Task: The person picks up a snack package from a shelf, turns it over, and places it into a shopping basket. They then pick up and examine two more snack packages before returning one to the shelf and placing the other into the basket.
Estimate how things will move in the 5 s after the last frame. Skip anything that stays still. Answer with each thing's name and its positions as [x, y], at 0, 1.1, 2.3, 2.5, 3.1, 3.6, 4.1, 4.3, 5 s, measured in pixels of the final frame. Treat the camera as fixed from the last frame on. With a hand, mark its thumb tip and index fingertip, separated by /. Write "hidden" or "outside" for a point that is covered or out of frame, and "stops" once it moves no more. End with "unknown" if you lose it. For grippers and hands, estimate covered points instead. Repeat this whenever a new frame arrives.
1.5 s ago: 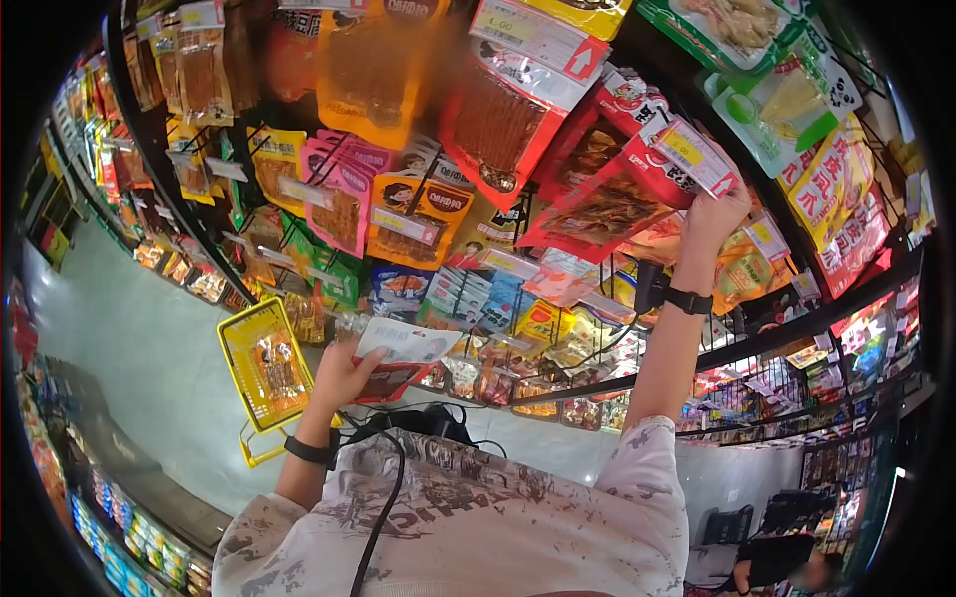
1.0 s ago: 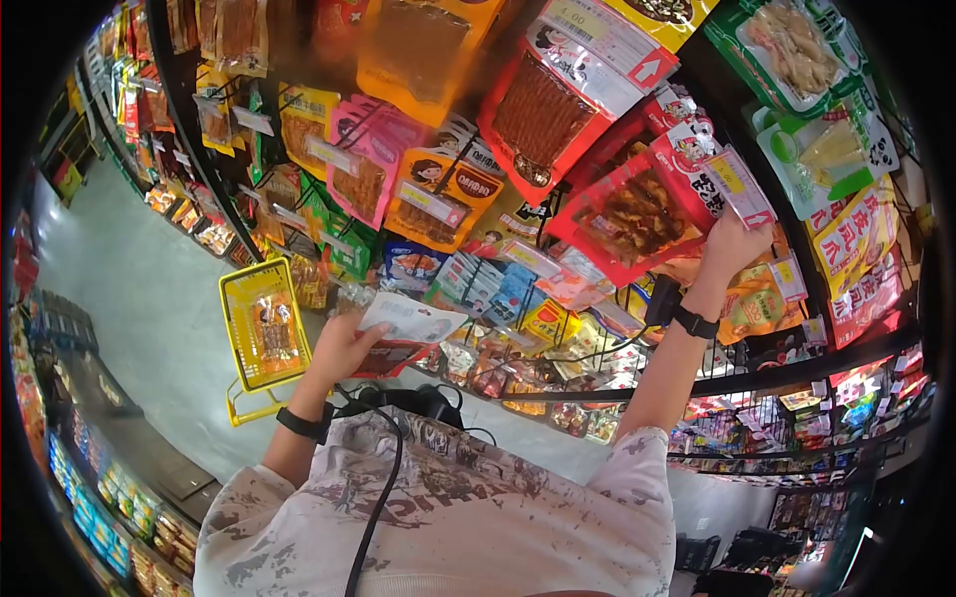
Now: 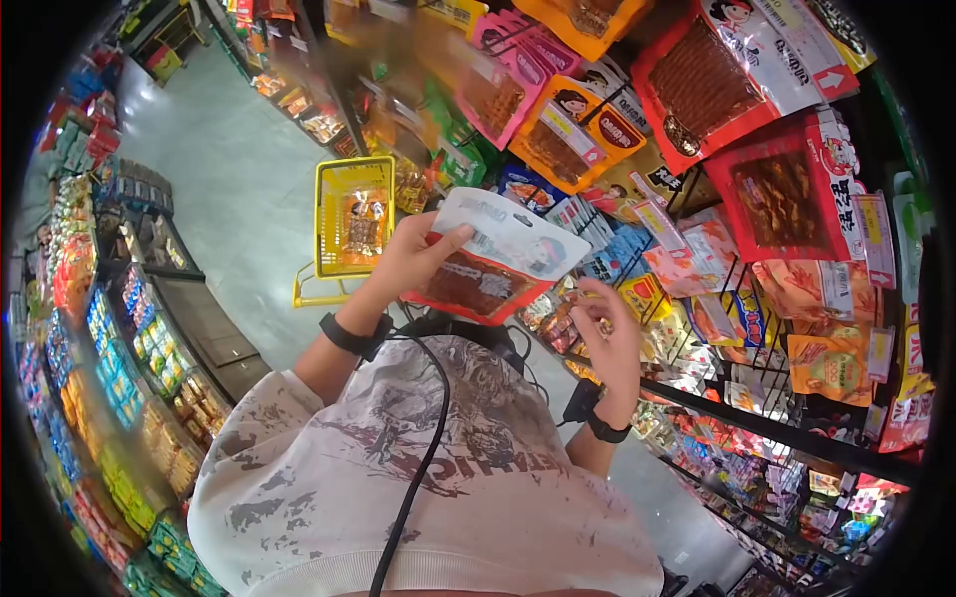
red and white snack package: [493, 260] [383, 461] [312, 576] [348, 592] outside outside outside outside [713, 580]
left hand: [469, 232]/[472, 230] [363, 496]/[344, 467] [301, 594]/[284, 574] outside/[321, 585] outside/[466, 584] [556, 595]/[568, 585] outside/[628, 591] outside/[652, 591] [694, 589]/[706, 585]
right hand: [578, 314]/[589, 286] [421, 444]/[423, 433] [345, 574]/[348, 565] [378, 593]/[382, 583] outside/[506, 596] outside outside outside [705, 584]/[709, 577]

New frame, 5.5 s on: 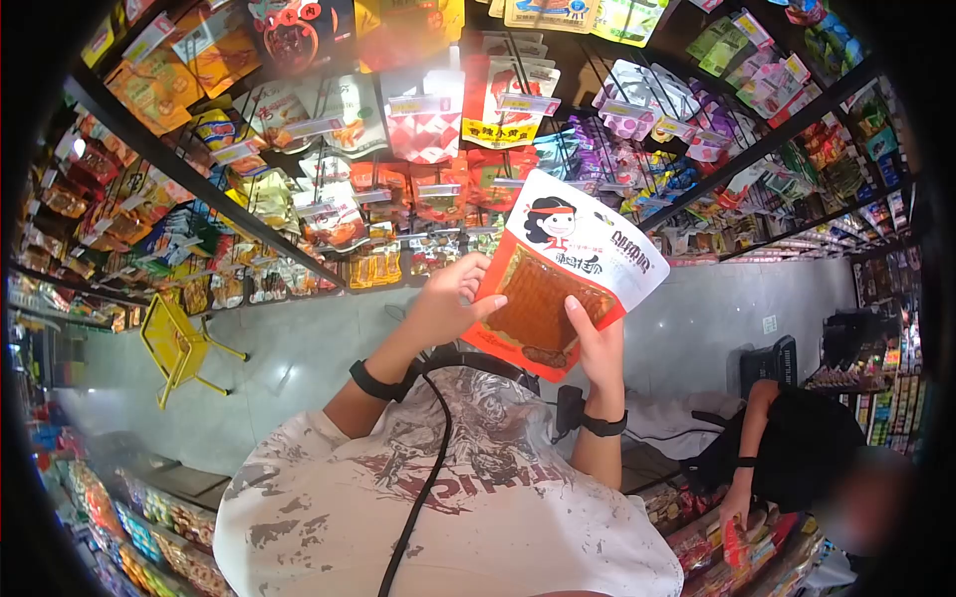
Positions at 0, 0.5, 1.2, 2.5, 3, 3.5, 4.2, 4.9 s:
red and white snack package: [562, 276] [563, 348] [344, 428] [145, 368] [119, 395] [85, 420] [68, 412] [65, 426]
left hand: [504, 302]/[500, 276] [516, 372]/[505, 355] [323, 460]/[311, 443] [150, 396]/[148, 392] [120, 411]/[120, 407] [143, 472]/[152, 473] [114, 455]/[120, 456] [91, 440]/[91, 432]
right hand: [571, 301]/[573, 277] [564, 375]/[564, 352] [372, 429]/[364, 407] [139, 346]/[138, 341] [116, 376]/[118, 369] [84, 421]/[85, 416] [69, 416]/[69, 412] [64, 420]/[64, 417]

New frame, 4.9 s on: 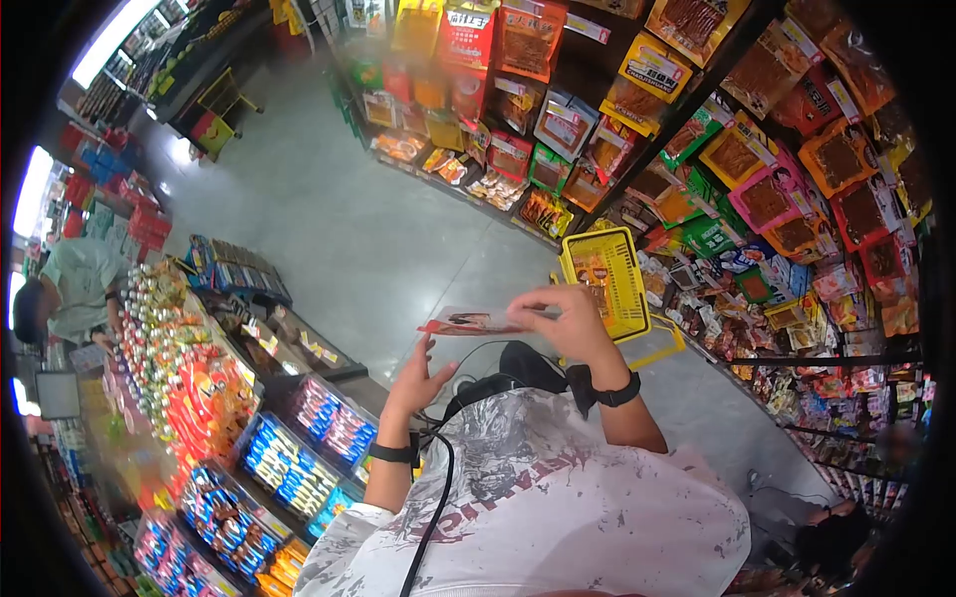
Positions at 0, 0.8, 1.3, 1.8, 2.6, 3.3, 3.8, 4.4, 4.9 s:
red and white snack package: [474, 322] [530, 166] [595, 106] [681, 105] [697, 108] [704, 176] [742, 427] [743, 510] [795, 460]
left hand: [455, 366]/[428, 333] [502, 180]/[496, 182] [565, 104]/[567, 105] [655, 106]/[655, 97] [639, 123]/[642, 119] [634, 174]/[641, 174] [686, 402]/[694, 400] [728, 473]/[734, 472] [776, 441]/[776, 435]
right hand: [515, 315]/[516, 306] [567, 150]/[574, 135] [626, 115]/[641, 105] [701, 122]/[704, 120] [715, 118]/[722, 116] [717, 193]/[728, 193] [734, 457]/[742, 454] [743, 554]/[746, 554] [809, 489]/[813, 491]

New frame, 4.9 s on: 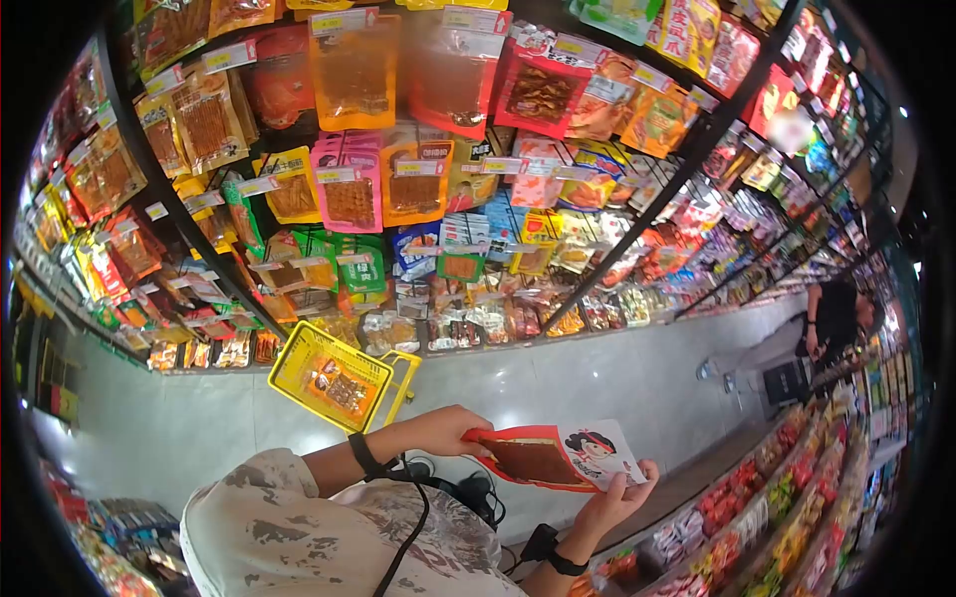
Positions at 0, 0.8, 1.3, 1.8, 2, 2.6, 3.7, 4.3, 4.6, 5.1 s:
red and white snack package: [553, 455] [516, 229] [458, 131] [440, 111] [436, 105] [433, 99] [423, 98] [446, 91] stops
left hand: [488, 456]/[492, 443] [500, 282]/[485, 269] [457, 181]/[444, 180] [450, 143]/[437, 146] [452, 136]/[437, 136] [448, 130]/[435, 129] [428, 133]/[409, 127] [418, 159]/[404, 147] [534, 133]/[499, 121] [657, 303]/[632, 268]
right hand: [619, 473]/[644, 461] [595, 194]/[594, 179] [517, 65]/[511, 61] [490, 34]/[485, 32] [479, 35]/[474, 29] [475, 35]/[474, 27] [478, 37]/[483, 24] [531, 190]/[527, 185] [544, 222]/[540, 221] [548, 286]/[542, 284]

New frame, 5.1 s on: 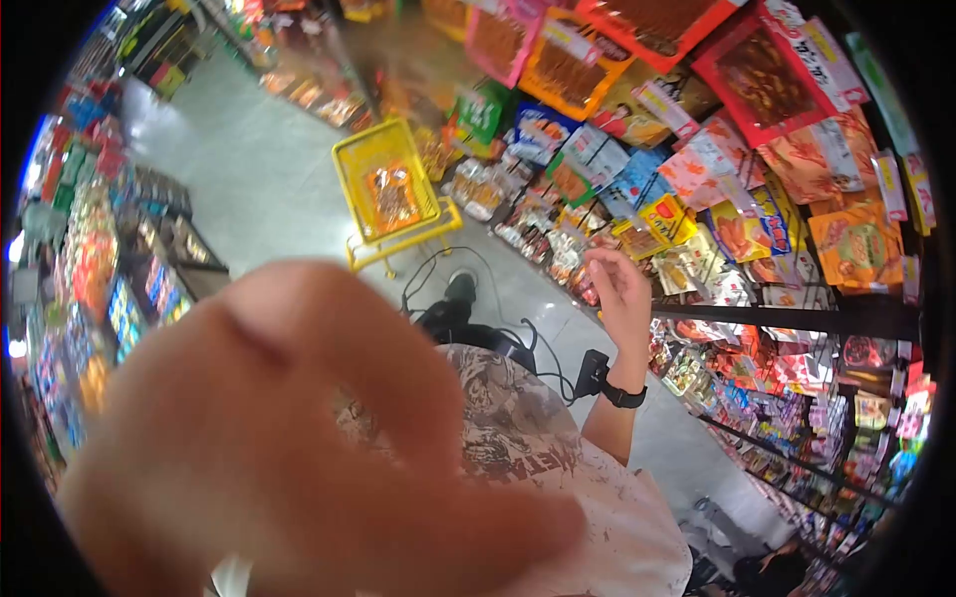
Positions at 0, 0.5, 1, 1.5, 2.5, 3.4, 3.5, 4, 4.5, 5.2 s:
orange snack package: [391, 196] [391, 196] [391, 196] [391, 196] [391, 196] [380, 190] [374, 180] [263, 115] [261, 178] [369, 401]
left hand: [345, 486]/[447, 340] [321, 322]/[333, 312] [189, 338]/[197, 330] [161, 291]/[169, 286] [254, 164]/[259, 167] [263, 177]/[268, 181] [256, 165]/[261, 170] [241, 122]/[256, 122] [244, 183]/[267, 167] [331, 377]/[370, 368]
right hand: [593, 264]/[590, 256] [505, 320]/[504, 310] [273, 298]/[278, 288] [241, 223]/[245, 216] [392, 198]/[402, 202] [375, 203]/[386, 201] [368, 193]/[379, 191] [263, 138]/[265, 133] [210, 224]/[214, 213] [357, 444]/[381, 449]

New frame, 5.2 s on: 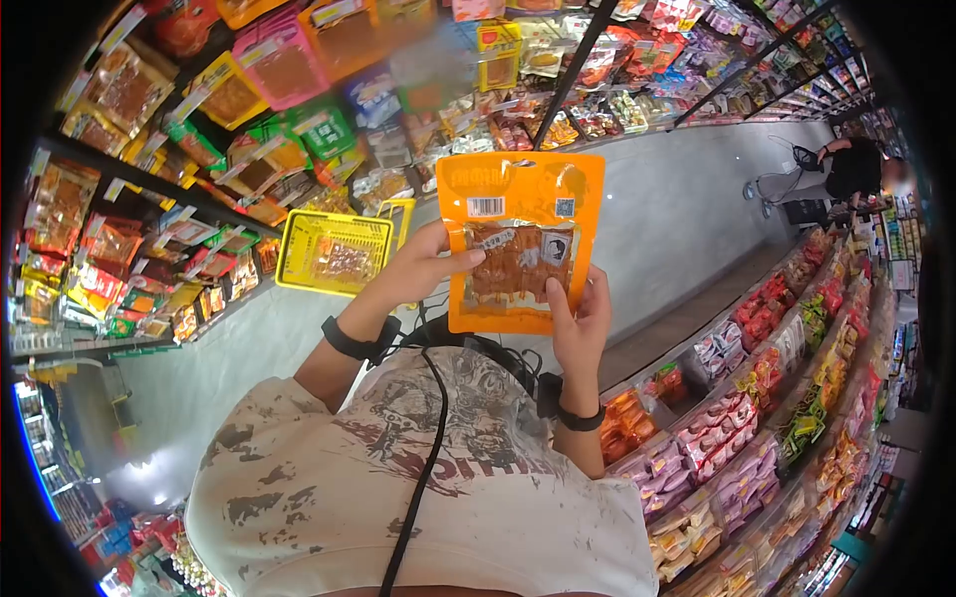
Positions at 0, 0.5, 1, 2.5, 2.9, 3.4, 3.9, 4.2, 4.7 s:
orange snack package: [518, 243] [624, 145] [665, 136] [690, 248] [723, 243] [655, 258] [512, 302] [446, 221] [325, 32]
left hand: [480, 254]/[490, 224] [598, 146]/[597, 130] [658, 151]/[648, 132] [687, 289]/[659, 273] [712, 271]/[697, 262] [647, 286]/[627, 281] [521, 351]/[487, 349] [544, 354]/[512, 343] [466, 319]/[446, 306]
right hand: [553, 280]/[566, 265] [650, 178]/[657, 170] [696, 157]/[699, 151] [720, 265]/[708, 251] [748, 207]/[738, 203] [693, 213]/[686, 209] [543, 272]/[538, 267] [472, 156]/[466, 152] outside

